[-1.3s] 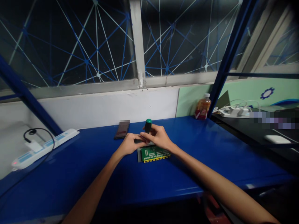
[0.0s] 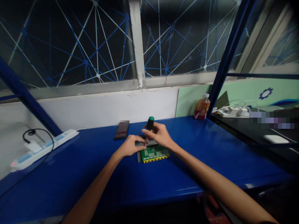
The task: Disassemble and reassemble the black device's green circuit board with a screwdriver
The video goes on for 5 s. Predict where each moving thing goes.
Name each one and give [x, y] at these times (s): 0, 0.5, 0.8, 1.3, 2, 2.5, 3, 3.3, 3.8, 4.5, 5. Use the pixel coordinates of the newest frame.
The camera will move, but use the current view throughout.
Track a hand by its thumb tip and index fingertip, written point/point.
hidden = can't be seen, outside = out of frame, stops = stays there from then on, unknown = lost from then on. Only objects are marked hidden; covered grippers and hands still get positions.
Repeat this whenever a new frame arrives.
green and black screwdriver: [149, 128] [175, 120] [177, 133] [177, 135] [174, 134] stops
green circuit board with yellow ports: [155, 154] [155, 154] [155, 154] [155, 154] [155, 154] [155, 152] [156, 149] [154, 140] [153, 137] [154, 131] [154, 131]
left hand: [146, 148]/[147, 145] [155, 143]/[155, 144] [171, 139]/[171, 140] [166, 142]/[165, 141] [152, 163]/[150, 147] [155, 165]/[151, 148] [153, 158]/[151, 144] [151, 148]/[149, 135] [151, 144]/[148, 133] [148, 139]/[145, 124] [149, 139]/[146, 126]
right hand: [143, 131]/[145, 130] [170, 119]/[171, 117] [172, 132]/[173, 128] [170, 134]/[172, 127] [164, 135]/[167, 130] [161, 142]/[164, 139] [162, 139]/[165, 138] [163, 151]/[160, 131] [163, 143]/[162, 128] [164, 137]/[164, 123] [164, 137]/[164, 122]

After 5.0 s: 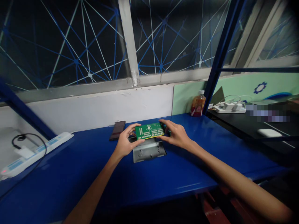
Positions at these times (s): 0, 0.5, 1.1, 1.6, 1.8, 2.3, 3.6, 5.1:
green circuit board with yellow ports: [149, 131] [150, 130] [150, 131] [150, 135] [150, 135] [150, 136] [147, 131] [149, 150]
left hand: [144, 139]/[140, 126] [143, 139]/[139, 122] [141, 133]/[142, 134] [139, 130]/[136, 150] [139, 131]/[135, 150] [140, 130]/[135, 148] [136, 128]/[140, 139] [143, 163]/[144, 146]
right hand: [159, 136]/[159, 121] [159, 136]/[161, 122] [161, 128]/[160, 129] [163, 124]/[163, 135] [163, 125]/[164, 137] [161, 128]/[161, 135] [161, 130]/[156, 125] [161, 156]/[158, 140]

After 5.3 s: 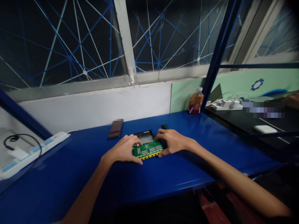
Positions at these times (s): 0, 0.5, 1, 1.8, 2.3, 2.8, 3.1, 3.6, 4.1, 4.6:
green and black screwdriver: [168, 129] [168, 129] [168, 129] [171, 131] [168, 120] [167, 121] [166, 120] [162, 123] [161, 124] [160, 126]
left hand: [142, 164]/[143, 146] [144, 167]/[144, 147] [147, 166]/[148, 146] [149, 162]/[149, 145] [151, 161]/[149, 145] [150, 162]/[149, 146] [150, 148]/[149, 145] [154, 149]/[153, 147] stops
right hand: [160, 157]/[157, 141] [161, 157]/[157, 142] [158, 151]/[156, 136] [166, 129]/[168, 128] [168, 116]/[169, 113] [166, 119]/[168, 115] [167, 116]/[169, 113] [164, 120]/[166, 117] [163, 121]/[165, 118] [162, 124]/[165, 118]

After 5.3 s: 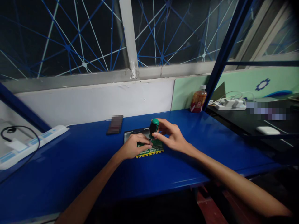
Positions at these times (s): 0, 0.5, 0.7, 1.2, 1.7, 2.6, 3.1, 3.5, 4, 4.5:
green and black screwdriver: [153, 129] [153, 131] [150, 130] [148, 131] [146, 130] [149, 130] stops
right hand: [155, 136]/[153, 122] [152, 139]/[151, 124] [149, 138]/[147, 119] [147, 135]/[142, 119] [150, 138]/[142, 118] stops

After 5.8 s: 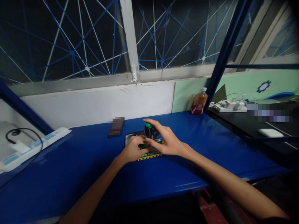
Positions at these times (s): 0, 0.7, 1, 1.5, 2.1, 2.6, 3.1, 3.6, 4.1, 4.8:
green and black screwdriver: [148, 132] [149, 133] [149, 133] [151, 133] [149, 132] [149, 133] [163, 118] [166, 119] [166, 120] [165, 117]
left hand: [153, 148]/[152, 149] [152, 148]/[153, 151] [151, 147]/[152, 147] [153, 147]/[153, 149] [153, 147]/[151, 149] [153, 147]/[153, 150] [156, 159]/[157, 145] [157, 158]/[157, 145] [157, 158]/[158, 145] [154, 146]/[155, 142]
right hand: [150, 140]/[144, 121] [150, 140]/[144, 121] [150, 140]/[144, 121] [151, 140]/[144, 122] [151, 140]/[145, 121] [150, 140]/[144, 122] [161, 120]/[163, 104] [165, 120]/[163, 107] [165, 121]/[163, 108] [163, 118]/[165, 105]

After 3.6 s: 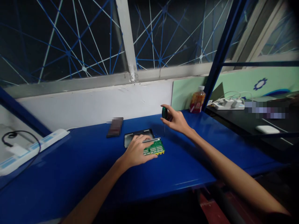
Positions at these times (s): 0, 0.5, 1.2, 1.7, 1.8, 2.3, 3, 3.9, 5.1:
green and black screwdriver: [164, 118] [164, 119] [164, 116] [159, 119] [159, 119] [159, 120] [159, 121] [159, 122] [157, 123]
left hand: [156, 157]/[157, 144] [157, 157]/[157, 144] [154, 146]/[154, 142] [155, 147]/[154, 146] [154, 146]/[154, 147] [153, 144]/[154, 146] [153, 144]/[154, 146] [157, 157]/[157, 144] [158, 156]/[156, 144]
right hand: [163, 119]/[162, 106] [163, 120]/[161, 107] [162, 117]/[163, 104] [157, 121]/[159, 106] [157, 121]/[159, 106] [156, 123]/[159, 106] [155, 124]/[158, 106] [158, 124]/[156, 109] [156, 126]/[153, 111]

